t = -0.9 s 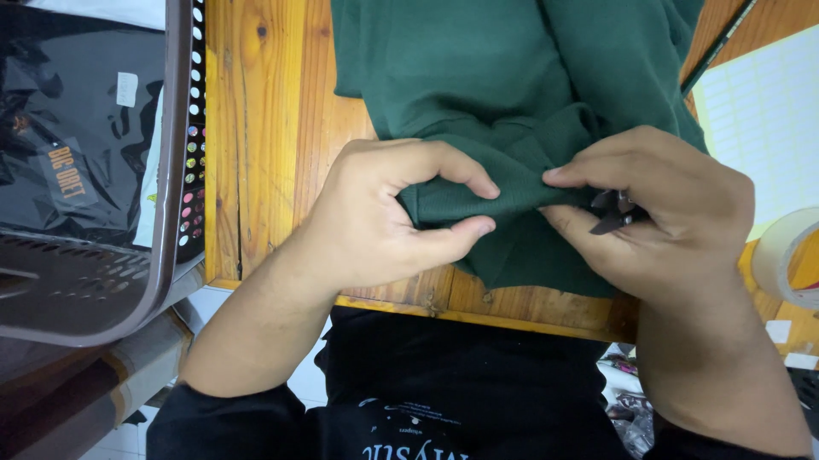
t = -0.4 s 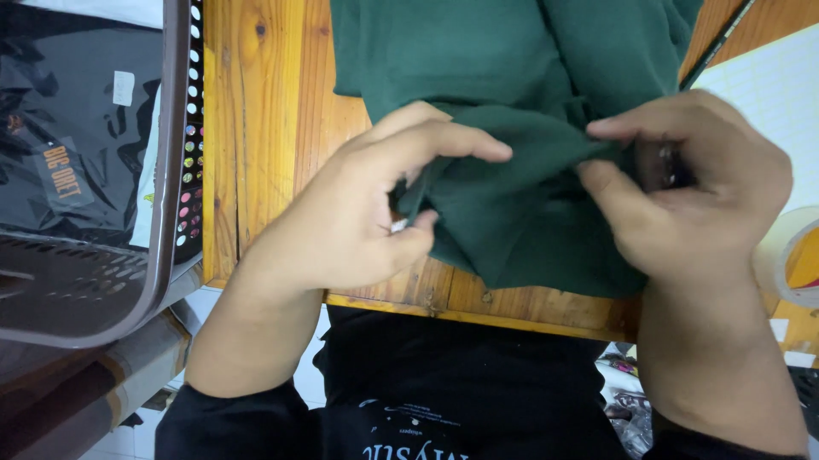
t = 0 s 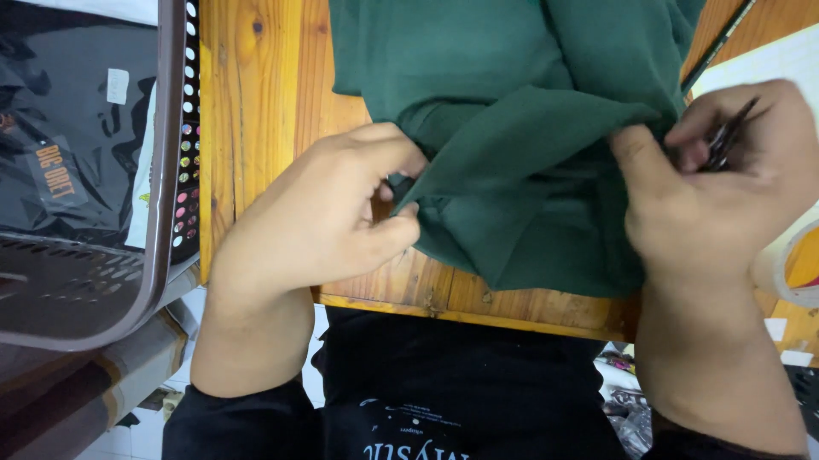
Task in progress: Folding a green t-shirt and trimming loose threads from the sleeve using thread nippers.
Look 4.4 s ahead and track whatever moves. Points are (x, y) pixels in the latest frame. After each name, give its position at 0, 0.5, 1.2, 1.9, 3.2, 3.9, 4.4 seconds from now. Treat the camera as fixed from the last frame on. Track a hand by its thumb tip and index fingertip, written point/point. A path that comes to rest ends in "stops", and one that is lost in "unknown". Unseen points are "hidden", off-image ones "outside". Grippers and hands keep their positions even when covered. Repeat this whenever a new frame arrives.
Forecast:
green t-shirt: (512, 138) (510, 139) (508, 153) (513, 155) (514, 153) (524, 127) (520, 125)
black thread nippers: (727, 138) (554, 223) (530, 221) (652, 155) (653, 135) (668, 126) (683, 117)
left hand: (404, 208)/(428, 181) (423, 206)/(423, 207) (345, 184)/(402, 148) (451, 249)/(429, 219) (470, 229)/(437, 182) (466, 238)/(426, 160) (447, 234)/(418, 158)
right hand: (630, 121)/(671, 132) (495, 219)/(537, 116) (529, 243)/(494, 128) (597, 145)/(614, 110) (588, 124)/(604, 101) (594, 130)/(615, 103) (612, 111)/(637, 85)

